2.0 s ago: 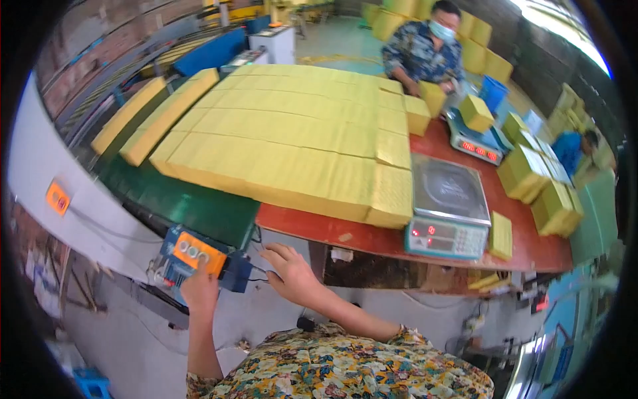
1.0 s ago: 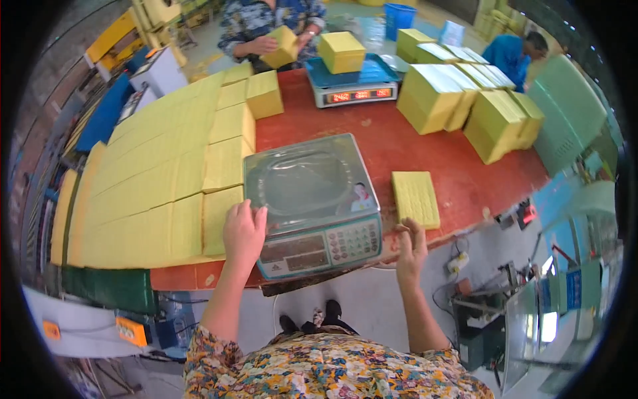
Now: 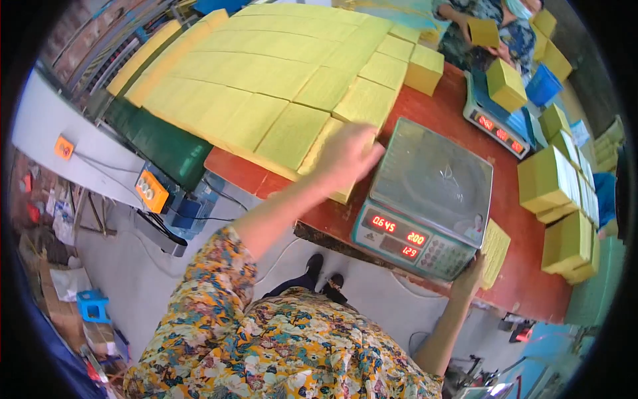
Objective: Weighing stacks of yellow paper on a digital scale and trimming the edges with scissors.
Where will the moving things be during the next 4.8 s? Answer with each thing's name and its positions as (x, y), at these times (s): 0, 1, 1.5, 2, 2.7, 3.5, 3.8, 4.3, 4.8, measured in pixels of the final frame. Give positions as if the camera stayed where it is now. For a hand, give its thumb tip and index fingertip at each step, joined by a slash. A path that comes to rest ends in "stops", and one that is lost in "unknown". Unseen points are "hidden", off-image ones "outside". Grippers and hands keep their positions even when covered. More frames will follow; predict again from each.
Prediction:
stack of yellow paper: (327, 155) (329, 221) (319, 214) (462, 171) (464, 172) (457, 177) stops
stack of yellow paper: (365, 104) (365, 104) (365, 104) (365, 104) (365, 104) (366, 125) (367, 135) (338, 191) (315, 215)
left hand: (380, 149)/(374, 130) (332, 210)/(342, 189) (295, 216)/(307, 200) (433, 174)/(445, 181) (414, 170)/(414, 142) (316, 164)/(326, 143) (314, 162)/(325, 139) (278, 214)/(282, 209) (275, 230)/(312, 234)
right hand: (485, 256)/(475, 242) (339, 248)/(327, 236) (338, 267)/(348, 239) (491, 179)/(491, 162) (451, 204)/(457, 181) (361, 91)/(365, 86) (361, 100)/(365, 94) (346, 152)/(349, 147) (325, 178)/(332, 173)

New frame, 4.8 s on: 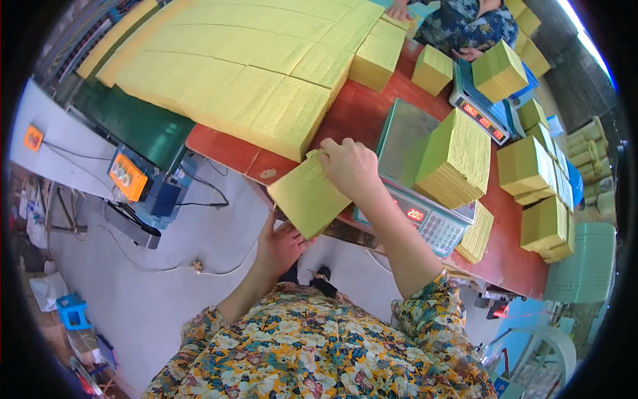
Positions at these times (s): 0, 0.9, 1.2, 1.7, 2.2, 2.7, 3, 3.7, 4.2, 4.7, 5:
stack of yellow paper: (309, 194) (283, 187) (261, 198) (416, 252) (512, 260) (495, 253) (493, 254) (512, 257) (520, 183) (475, 128) (474, 128)
left hand: (268, 211)/(306, 213) (275, 207)/(275, 196) (249, 214)/(254, 204) (403, 273)/(406, 244) (503, 260)/(514, 244) (490, 252)/(493, 242) (490, 257)/(491, 249) (525, 260)/(517, 241) (542, 200)/(518, 177) (490, 109)/(468, 117) (486, 113)/(466, 119)
right hand: (324, 154)/(330, 149) (318, 191)/(331, 187) (306, 206)/(313, 193) (462, 282)/(445, 258) (530, 279)/(527, 263) (519, 269)/(513, 257) (513, 269)/(508, 258) (520, 270)/(514, 259) (536, 200)/(523, 185) (497, 147)/(489, 138) (494, 146)/(486, 138)

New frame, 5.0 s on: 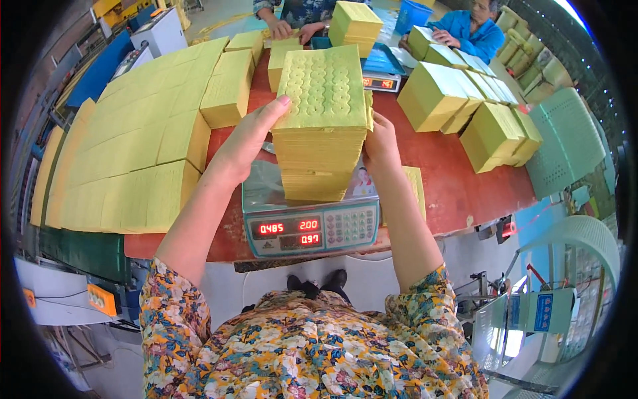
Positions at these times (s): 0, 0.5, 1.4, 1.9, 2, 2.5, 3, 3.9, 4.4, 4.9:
thin yellow paper strip: (369, 112) (369, 112) (369, 112) (398, 127) (391, 129) (376, 127) (364, 105) (344, 104) (392, 168) (351, 175)
left hand: (288, 98)/(296, 110) (266, 120)/(277, 121) (311, 107)/(292, 63) (325, 112)/(317, 82) (320, 109)/(316, 82) (316, 98)/(317, 86) (310, 94)/(310, 88) (319, 93)/(317, 86) (318, 115)/(322, 86) (311, 111)/(317, 96)
right hand: (358, 109)/(349, 106) (366, 122)/(352, 117) (385, 89)/(368, 99) (411, 122)/(403, 133) (395, 132)/(393, 138) (369, 104)/(365, 99) (365, 90)/(361, 85) (340, 117)/(344, 111) (422, 211)/(414, 216) (357, 143)/(362, 146)

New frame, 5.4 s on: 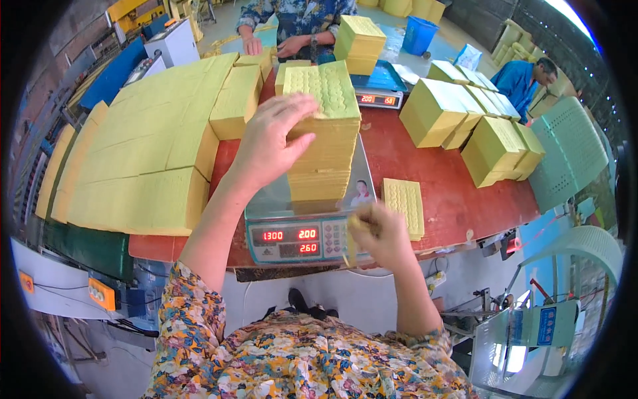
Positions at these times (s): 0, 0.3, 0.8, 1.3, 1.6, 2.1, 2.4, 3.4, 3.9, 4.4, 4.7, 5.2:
stack of yellow paper: (321, 112) (321, 112) (327, 110) (313, 108) (304, 105) (306, 105) (302, 104) (325, 110) (317, 113) stops
left hand: (309, 139)/(315, 112) (310, 165)/(332, 114) (306, 163)/(334, 110) (301, 166)/(317, 110) (298, 165)/(304, 109) (300, 161)/(302, 106) (296, 160)/(296, 105) (313, 150)/(337, 110) (283, 243)/(280, 224) (273, 293)/(271, 280) (269, 256)/(272, 243) (302, 116)/(303, 99)
right hand: (346, 226)/(354, 227) (362, 303)/(364, 289) (343, 179)/(337, 175) (342, 174)/(337, 170) (331, 168)/(327, 168) (334, 168)/(330, 169) (328, 163)/(324, 166) (327, 298)/(330, 299) (341, 306)/(341, 301) (340, 321)/(340, 317) (337, 312)/(336, 310) (314, 263)/(312, 264)

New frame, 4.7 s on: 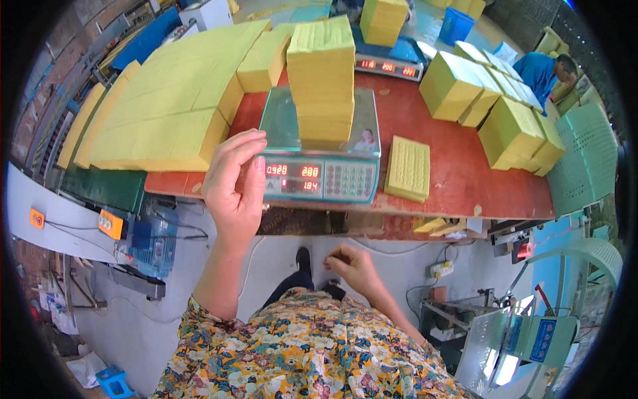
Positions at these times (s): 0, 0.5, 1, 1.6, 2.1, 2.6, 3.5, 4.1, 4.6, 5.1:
few embossed yellow paper sheets: hidden (324, 37) (322, 36) (411, 161) (409, 163) (403, 149) stops
few embossed yellow paper sheets: hidden hidden hidden hidden hidden hidden (324, 35) (379, 108) (418, 164) (411, 162)
left hand: (256, 157)/(260, 143) (306, 58)/(308, 45) (304, 58)/(305, 54) (389, 205)/(392, 196) (395, 210)/(400, 188) (401, 214)/(404, 200) (308, 60)/(309, 54) (365, 161)/(367, 154) (402, 226)/(408, 208) (400, 193)/(403, 180)
right hand: (328, 260)/(328, 259) (310, 203)/(309, 205) (305, 186)/(304, 189) (423, 182)/(421, 168) (418, 179)/(419, 166) (404, 171)/(405, 158) (352, 152)/(351, 145) (419, 142)/(400, 129) (426, 177)/(424, 168) (424, 172)/(421, 169)

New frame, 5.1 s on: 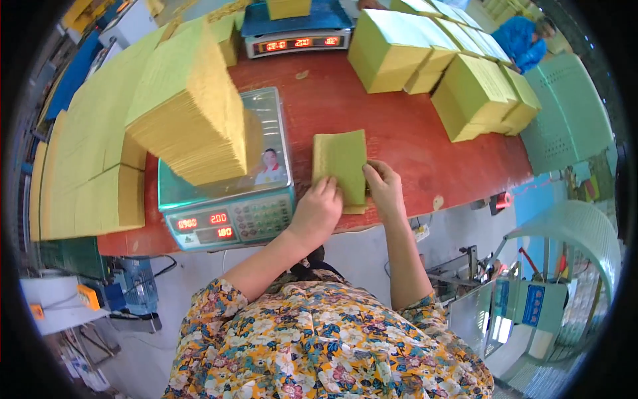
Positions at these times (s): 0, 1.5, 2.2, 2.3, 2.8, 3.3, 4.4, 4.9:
stack of yellow paper: (207, 160) (207, 160) (226, 183) (227, 188) (293, 191) (405, 147) (436, 129) (436, 129)
stack of yellow paper: (182, 95) (182, 95) (221, 115) (233, 123) (320, 141) (426, 111) (451, 95) (451, 95)
left hand: (336, 207)/(337, 190) (208, 224)/(203, 211) (189, 146)/(208, 136) (196, 152)/(215, 141) (254, 167)/(277, 153) (386, 100)/(399, 104) (440, 116)/(422, 105) (147, 192)/(153, 182)
right hand: (363, 172)/(362, 165) (275, 224)/(270, 222) (267, 175)/(273, 158) (274, 190)/(285, 172) (346, 207)/(346, 189) (440, 147)/(432, 140) (431, 159)/(426, 153) (182, 197)/(172, 193)

